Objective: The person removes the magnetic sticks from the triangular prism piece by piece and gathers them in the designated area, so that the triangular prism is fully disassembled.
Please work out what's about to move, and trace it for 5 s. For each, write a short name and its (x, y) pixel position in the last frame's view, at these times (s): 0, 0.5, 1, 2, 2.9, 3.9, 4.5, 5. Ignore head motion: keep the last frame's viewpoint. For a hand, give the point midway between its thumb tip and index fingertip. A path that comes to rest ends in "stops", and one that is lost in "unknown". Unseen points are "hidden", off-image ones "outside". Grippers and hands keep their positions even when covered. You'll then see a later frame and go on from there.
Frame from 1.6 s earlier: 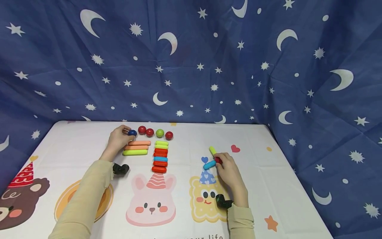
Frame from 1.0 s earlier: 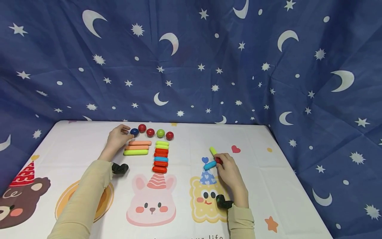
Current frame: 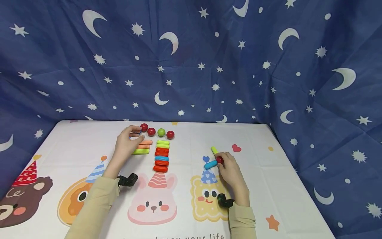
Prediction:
short blue magnetic stick: (211, 165) (211, 165) (208, 165) (203, 166) (203, 166) (202, 167) (181, 172) (165, 177)
left hand: (142, 133) (171, 143) (197, 155) (208, 165) (207, 165) (206, 166) (184, 173) (164, 175)

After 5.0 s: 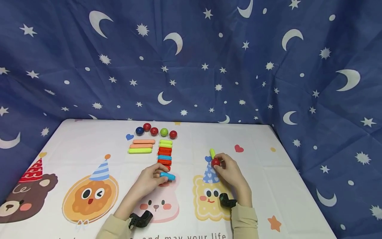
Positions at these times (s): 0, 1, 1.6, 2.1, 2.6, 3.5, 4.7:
short yellow-green magnetic stick: (213, 154) (213, 153) (213, 153) (212, 154) (206, 158) (194, 162) (197, 165)
red magnetic ball: (215, 163) (216, 163) (215, 163) (215, 163) (215, 164) (206, 165) (211, 161)
left hand: (167, 174) (158, 173) (162, 167) (198, 161) (197, 157) (200, 163) (201, 165)
right hand: (214, 162) (213, 162) (213, 161) (213, 163) (212, 165) (203, 165) (207, 161)

